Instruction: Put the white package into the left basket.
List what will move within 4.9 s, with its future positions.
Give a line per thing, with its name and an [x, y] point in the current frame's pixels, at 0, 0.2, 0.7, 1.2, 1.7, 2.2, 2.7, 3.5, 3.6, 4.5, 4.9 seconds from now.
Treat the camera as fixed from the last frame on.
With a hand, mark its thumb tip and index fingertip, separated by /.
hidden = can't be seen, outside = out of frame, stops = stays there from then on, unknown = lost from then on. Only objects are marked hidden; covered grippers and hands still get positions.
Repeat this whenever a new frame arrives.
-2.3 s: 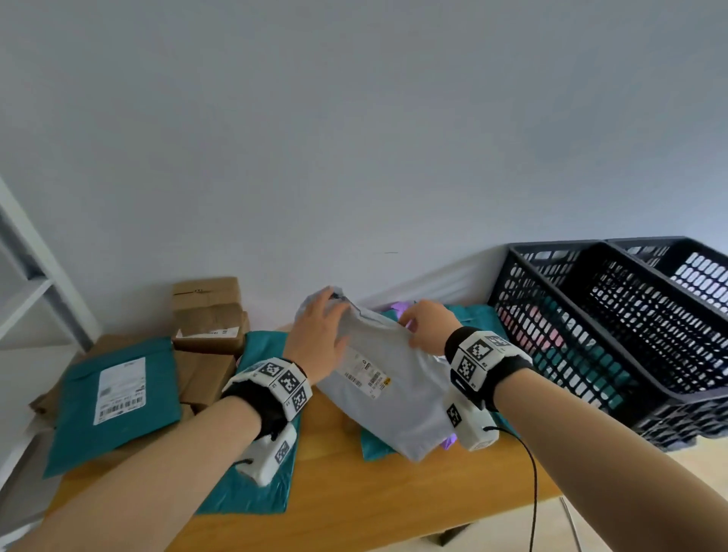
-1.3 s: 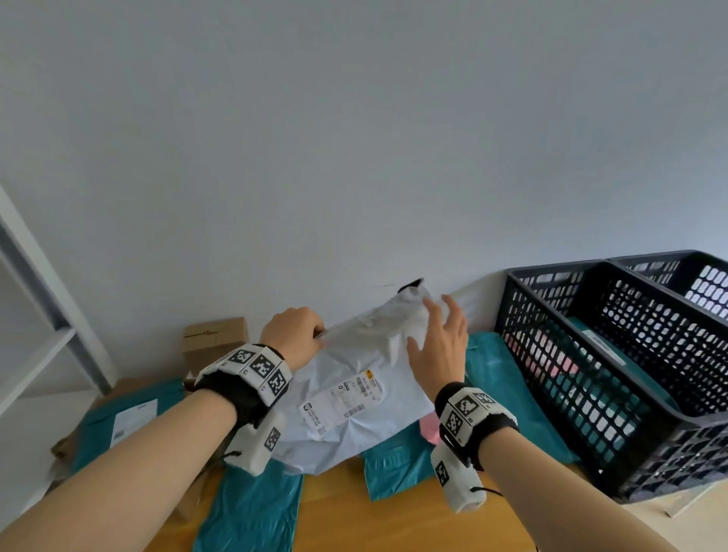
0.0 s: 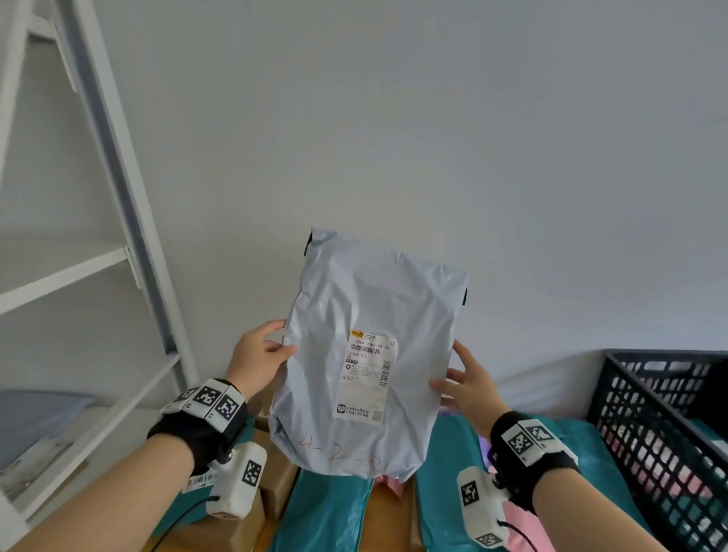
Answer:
white plastic mailer package: [369, 355] [360, 344] [335, 345] [353, 401] [455, 507] outside outside outside outside outside outside
left hand: [295, 347]/[289, 323] [281, 349]/[274, 321] [251, 352]/[248, 323] [287, 385]/[288, 357] [387, 456]/[394, 427] outside/[509, 513] outside outside outside outside/[721, 378] outside/[682, 414]
right hand: [433, 384]/[442, 340] [424, 364]/[435, 317] [399, 363]/[415, 311] [421, 414]/[441, 365] outside/[560, 497] outside outside outside outside outside outside

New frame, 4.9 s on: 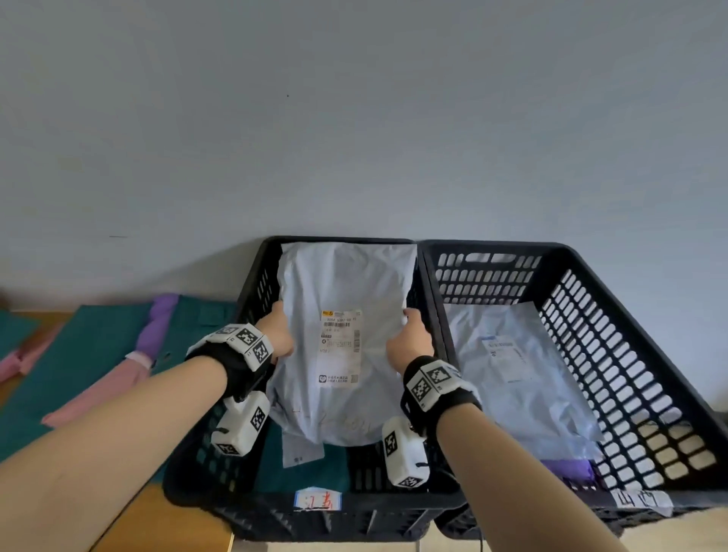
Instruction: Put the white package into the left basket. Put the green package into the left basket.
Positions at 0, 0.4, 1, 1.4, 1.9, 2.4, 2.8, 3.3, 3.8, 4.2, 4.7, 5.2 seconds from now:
white plastic mailer package: [342, 341] [341, 367] [342, 368] [339, 358] [339, 364] [336, 365] [338, 370] [327, 363] stops
left hand: [287, 348]/[283, 304] [294, 370]/[287, 335] [297, 368]/[285, 350] [336, 357]/[337, 334] [343, 372]/[336, 349] [332, 388]/[327, 360] [328, 408]/[322, 376] [317, 381]/[309, 353] [303, 307]/[284, 277] [223, 272]/[203, 231] outside outside
right hand: [400, 339]/[406, 309] [391, 358]/[394, 335] [389, 358]/[396, 345] [339, 360]/[348, 329] [338, 376]/[349, 344] [328, 400]/[340, 357] [336, 424]/[343, 368] [333, 393]/[346, 347] [313, 314]/[329, 284] [244, 276]/[264, 245] [0, 316]/[41, 277] outside

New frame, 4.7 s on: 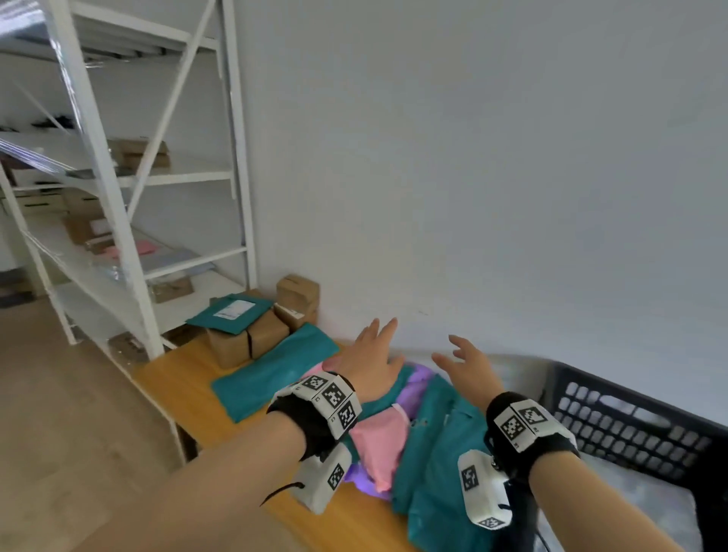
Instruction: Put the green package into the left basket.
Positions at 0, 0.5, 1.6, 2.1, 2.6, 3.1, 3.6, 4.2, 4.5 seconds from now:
long flat green mailer package: [273, 371] [273, 371] [273, 371] [273, 371] [273, 361] [292, 344] [275, 347] [264, 350] [272, 329]
left hand: [400, 352]/[393, 315] [268, 388]/[265, 360] [251, 386]/[255, 373] [256, 383]/[266, 373] [259, 382]/[269, 366] [251, 361]/[262, 360] [248, 341]/[256, 348] [256, 335]/[264, 336] [256, 314]/[263, 287]
right hand: [434, 358]/[448, 339] [316, 383]/[337, 369] [282, 386]/[301, 386] [280, 386]/[302, 390] [276, 370]/[273, 372] [258, 355]/[257, 356] [263, 377]/[277, 371] [275, 337]/[274, 339] [293, 324]/[290, 325]

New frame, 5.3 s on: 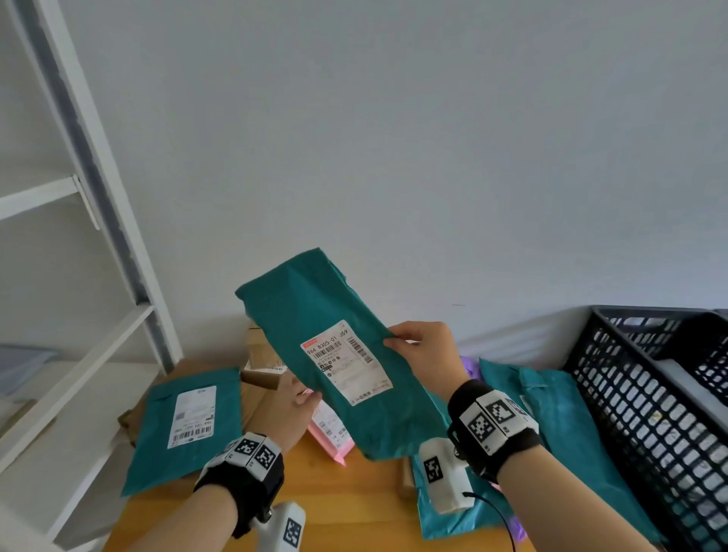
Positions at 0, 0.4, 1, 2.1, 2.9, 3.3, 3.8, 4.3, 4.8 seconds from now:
long flat green mailer package: [341, 355] [359, 347] [362, 329] [420, 439] outside outside outside outside outside
left hand: [323, 387]/[310, 382] [316, 361]/[320, 352] [311, 315]/[318, 292] [370, 405]/[383, 382] outside outside outside outside outside
right hand: [388, 340]/[383, 336] [406, 341]/[399, 330] [411, 324]/[406, 297] [475, 452]/[475, 418] outside outside outside outside outside

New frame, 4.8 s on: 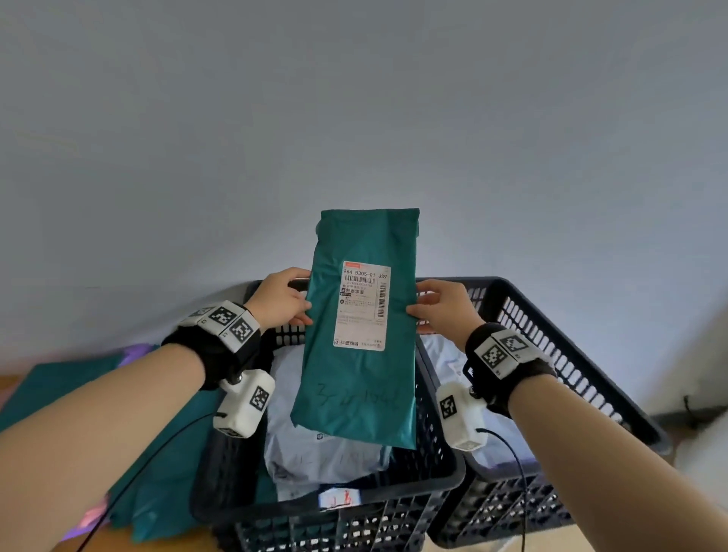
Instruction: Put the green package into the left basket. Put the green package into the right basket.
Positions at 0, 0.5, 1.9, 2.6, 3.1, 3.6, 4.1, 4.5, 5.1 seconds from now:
long flat green mailer package: [361, 323] [330, 350] [301, 398] [300, 408] [304, 415] stops
left hand: [307, 304]/[314, 278] [295, 341]/[299, 307] [326, 439]/[317, 380] [316, 452]/[318, 393] [307, 409]/[308, 377] [298, 365]/[300, 329] [225, 346]/[216, 309] [48, 403]/[60, 362] outside/[9, 427]
right hand: [411, 310]/[406, 298] [363, 344]/[357, 334] [326, 401]/[326, 370] [323, 420]/[328, 388] [331, 397]/[334, 373] [328, 351]/[334, 331] [269, 332]/[277, 310] [141, 345]/[165, 321] [99, 438]/[135, 410]

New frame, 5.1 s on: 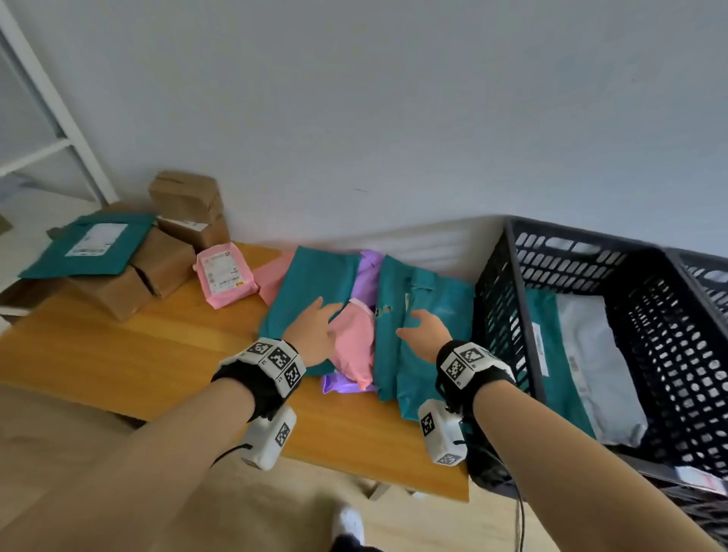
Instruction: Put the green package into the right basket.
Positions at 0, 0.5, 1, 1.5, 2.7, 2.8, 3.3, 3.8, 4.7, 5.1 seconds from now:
puffy green mailer package: [437, 341] [437, 341] [436, 321] [442, 322] [388, 286] [383, 289] [361, 282] [292, 283] [201, 239] [168, 231]
left hand: [330, 330]/[340, 300] [351, 317]/[361, 299] [350, 310]/[364, 299] [342, 300]/[362, 292] [338, 283]/[347, 266] [331, 286]/[338, 267] [303, 289]/[308, 257] [254, 274]/[265, 242] [165, 225]/[172, 189] [137, 218]/[141, 179]
right hand: [399, 330]/[413, 314] [396, 338]/[412, 325] [407, 333]/[431, 313] [423, 322]/[437, 321] [424, 294]/[422, 287] [418, 297]/[415, 290] [406, 288]/[401, 278] [345, 282]/[339, 271] [278, 266]/[294, 208] [252, 255]/[259, 203]

